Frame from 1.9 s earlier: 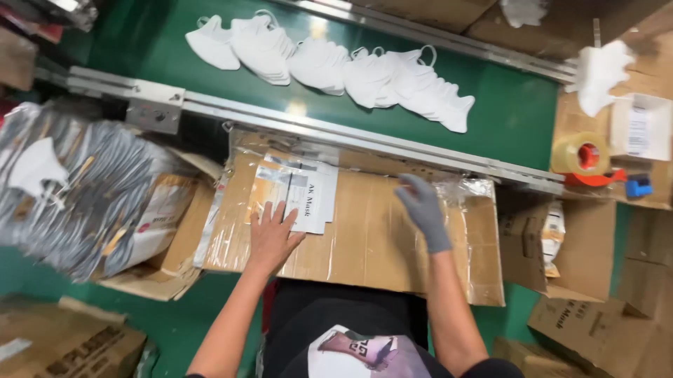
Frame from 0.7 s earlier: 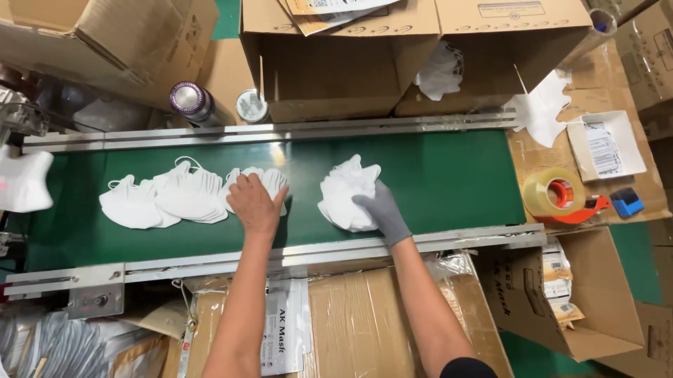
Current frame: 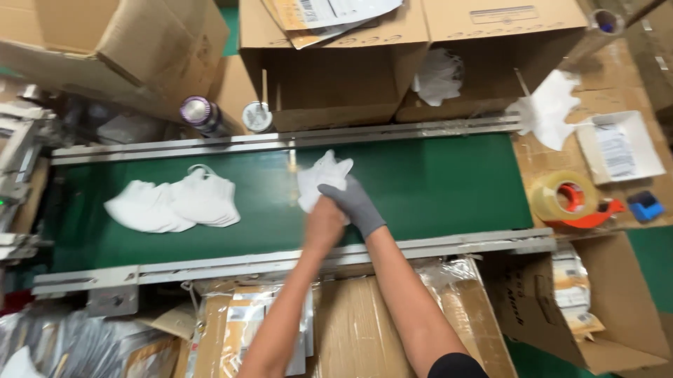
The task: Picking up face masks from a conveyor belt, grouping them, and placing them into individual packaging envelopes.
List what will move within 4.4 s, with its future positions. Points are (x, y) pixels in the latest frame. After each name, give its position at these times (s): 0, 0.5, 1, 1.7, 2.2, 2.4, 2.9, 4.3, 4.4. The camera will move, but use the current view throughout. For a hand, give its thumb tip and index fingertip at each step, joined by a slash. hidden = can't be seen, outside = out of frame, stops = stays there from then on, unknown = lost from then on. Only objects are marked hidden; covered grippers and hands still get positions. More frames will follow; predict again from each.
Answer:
stack of white face masks: (324, 181) (359, 186) (303, 209) (298, 215) (309, 234) (315, 247) (343, 242) (319, 288) (315, 289)
AK Mask packaging envelope: (258, 328) (258, 328) (258, 328) (258, 328) (258, 328) (258, 328) (258, 328) (256, 312) (252, 307)
left hand: (327, 205)/(319, 204) (295, 210)/(288, 205) (314, 240)/(297, 207) (290, 232)/(269, 212) (294, 243)/(276, 215) (285, 233)/(278, 232) (310, 230)/(312, 220) (296, 288)/(297, 286) (291, 296)/(292, 294)
right hand: (333, 188)/(338, 171) (367, 196)/(376, 176) (310, 219)/(307, 191) (307, 229)/(309, 210) (322, 236)/(319, 202) (332, 248)/(332, 218) (353, 244)/(345, 221) (336, 277)/(338, 255) (336, 276)/(339, 254)

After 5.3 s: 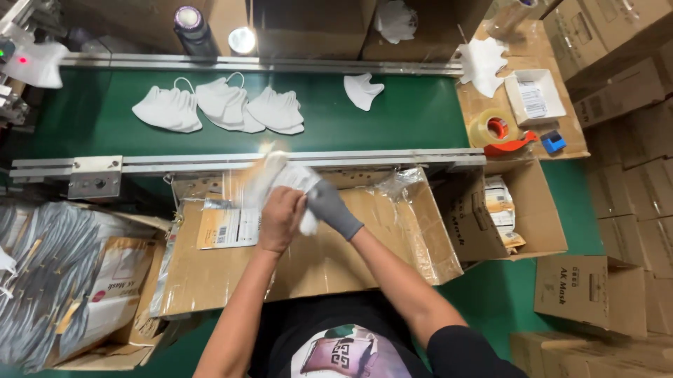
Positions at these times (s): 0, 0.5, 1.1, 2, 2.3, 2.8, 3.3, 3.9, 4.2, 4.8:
AK Mask packaging envelope: (268, 182) (299, 187) (312, 202) (357, 205) stops
stack of white face masks: (277, 110) (277, 110) (277, 110) (287, 105) (320, 83) (303, 103) (295, 85) (309, 77) (323, 98) (262, 123)
left hand: (298, 196)/(295, 195) (302, 206)/(305, 215) (301, 175)/(298, 177) (302, 146)/(302, 143) (260, 127)/(253, 115) (280, 111)/(266, 107) (298, 124)/(291, 121) (305, 111)/(302, 114) (206, 125)/(178, 123) (263, 145)/(248, 125)
right hand: (300, 200)/(301, 188) (306, 185)/(305, 167) (311, 189)/(309, 187) (290, 117)/(306, 108) (326, 100)/(330, 96) (306, 115)/(318, 114) (295, 109)/(300, 107) (317, 101)/(316, 96) (330, 111)/(332, 101) (274, 135)/(280, 106)

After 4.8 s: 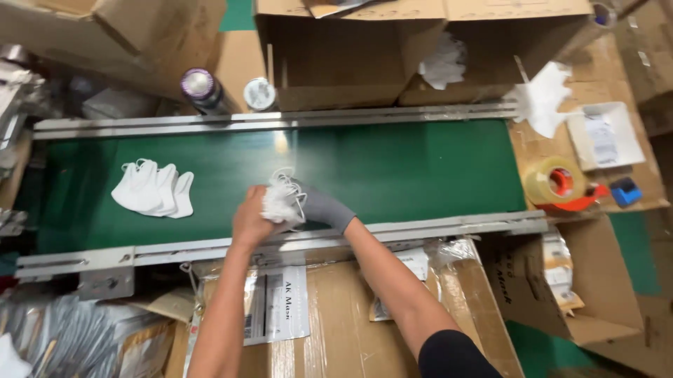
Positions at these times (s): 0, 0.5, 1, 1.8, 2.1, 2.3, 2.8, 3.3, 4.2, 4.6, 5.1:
stack of white face masks: (282, 200) (296, 201) (384, 153) (306, 262) (293, 274) (296, 292) (323, 284) hidden hidden hidden hidden
AK Mask packaging envelope: (268, 307) (268, 307) (268, 307) (243, 306) (246, 307) (253, 312) (307, 260) (308, 339) (346, 291) (344, 244) (334, 270)
single white face mask: (10, 359) (10, 359) (10, 359) (10, 359) (10, 359) (10, 359) (10, 359) (10, 359) (10, 359) outside (62, 321)
left hand: (284, 216)/(265, 193) (296, 227)/(278, 179) (275, 300)/(275, 299) (287, 278)/(285, 281) (286, 295)/(286, 285) (280, 301)/(275, 294) (319, 306)/(310, 300) (311, 324)/(296, 311) (302, 254)/(303, 258) (35, 325)/outside (51, 332)/(49, 337)
right hand: (295, 201)/(300, 166) (305, 217)/(299, 179) (316, 213)/(321, 186) (318, 262)/(319, 241) (313, 266)/(310, 257) (312, 281)/(304, 279) (321, 279)/(319, 270) (313, 320)/(307, 301) (373, 268)/(380, 267) (323, 216)/(337, 212) (326, 217)/(333, 217)

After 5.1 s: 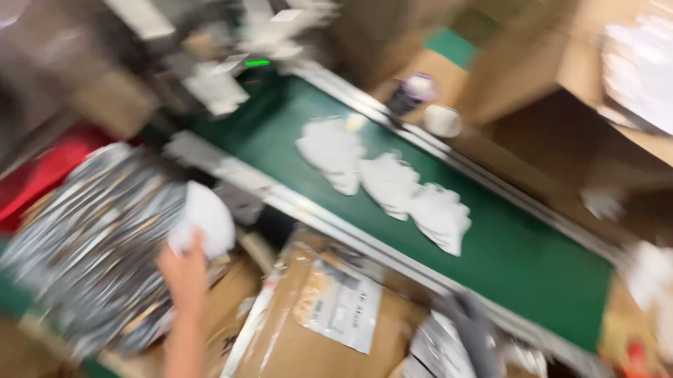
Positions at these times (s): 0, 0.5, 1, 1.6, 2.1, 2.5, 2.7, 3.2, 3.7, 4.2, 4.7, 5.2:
AK Mask packaging envelope: (436, 352) outside stops
single white face mask: (203, 220) (618, 311) (634, 230) hidden hidden hidden hidden hidden hidden hidden hidden hidden
bundle of AK Mask envelopes: hidden hidden hidden (215, 300) (222, 312) (225, 298) (233, 285) (354, 368) outside (208, 299) (338, 347) (376, 322)
AK Mask packaging envelope: (339, 302) (339, 302) (339, 302) (339, 302) (339, 302) (339, 302) (339, 302) (339, 302) (339, 302) (339, 302) (414, 302) hidden
left hand: (200, 228)/(193, 230) (360, 315)/(363, 307) (388, 355)/(387, 345) (183, 345)/(173, 336) (182, 324)/(177, 312) (185, 316)/(181, 313) (155, 322)/(166, 309) outside/(300, 353) outside/(343, 370) (201, 331)/(204, 309) (329, 326)/(345, 312) (333, 264)/(336, 248)
right hand: (450, 295)/(452, 299) (626, 325)/(623, 319) (585, 255)/(597, 239) (220, 329)/(213, 327) (222, 338)/(217, 329) (255, 323)/(240, 322) (300, 302)/(293, 291) outside outside (366, 361)/(368, 346) (430, 324)/(433, 318) (345, 336)/(358, 331)

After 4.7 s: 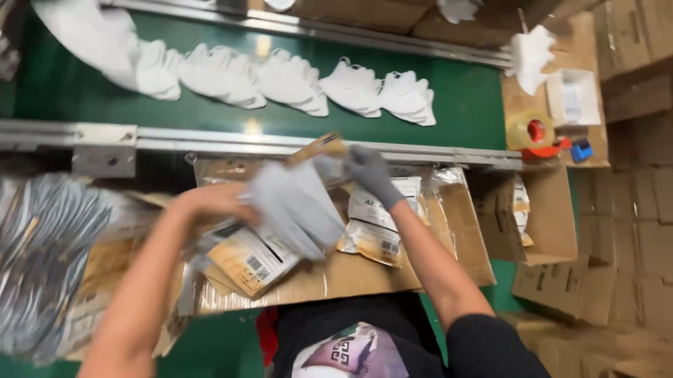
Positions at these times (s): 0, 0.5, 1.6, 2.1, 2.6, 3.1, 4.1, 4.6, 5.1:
bundle of AK Mask envelopes: (271, 229) (294, 194) (273, 197) stops
stack of white face masks: (407, 98) (407, 98) (416, 70) (349, 94) (346, 61) (331, 89) (393, 106) (320, 172) (342, 179)
AK Mask packaging envelope: hidden hidden hidden hidden hidden hidden (280, 183) (276, 197) (311, 183)
left hand: (252, 217)/(263, 199) (235, 168)/(229, 153) (370, 102)/(367, 90) (356, 118)/(353, 111) (335, 99)/(325, 88) (334, 104)/(323, 87) (308, 181)/(304, 180) (303, 202)/(302, 198) (330, 172)/(327, 172)
right hand: (345, 165)/(346, 160) (277, 218)/(290, 210) (399, 78)/(405, 77) (350, 103)/(366, 91) (358, 89)/(366, 64) (356, 111)/(346, 90) (375, 135)/(383, 115) (341, 172)/(334, 169) (340, 178)/(354, 163)

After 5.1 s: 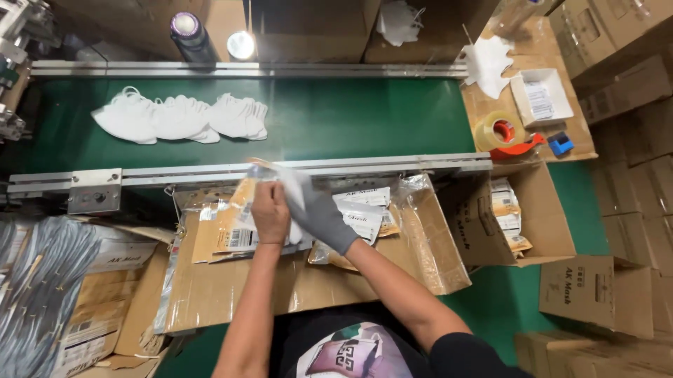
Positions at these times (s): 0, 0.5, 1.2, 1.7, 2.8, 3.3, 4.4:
AK Mask packaging envelope: (263, 200) (285, 169) (307, 223) (331, 207) (346, 187) stops
stack of white face masks: (238, 117) (238, 117) (238, 117) (238, 117) (316, 111) (319, 109) (222, 105)
left hand: (281, 188)/(279, 188) (285, 201)/(303, 192) (284, 186)/(284, 185) (285, 177)/(288, 183) (277, 120)/(276, 121) (306, 132)/(302, 122) (226, 108)/(208, 99)
right hand: (293, 193)/(307, 178) (307, 190)/(310, 173) (299, 197)/(317, 193) (345, 226)/(342, 209) (314, 106)/(342, 107) (316, 112)/(326, 107) (252, 103)/(257, 79)

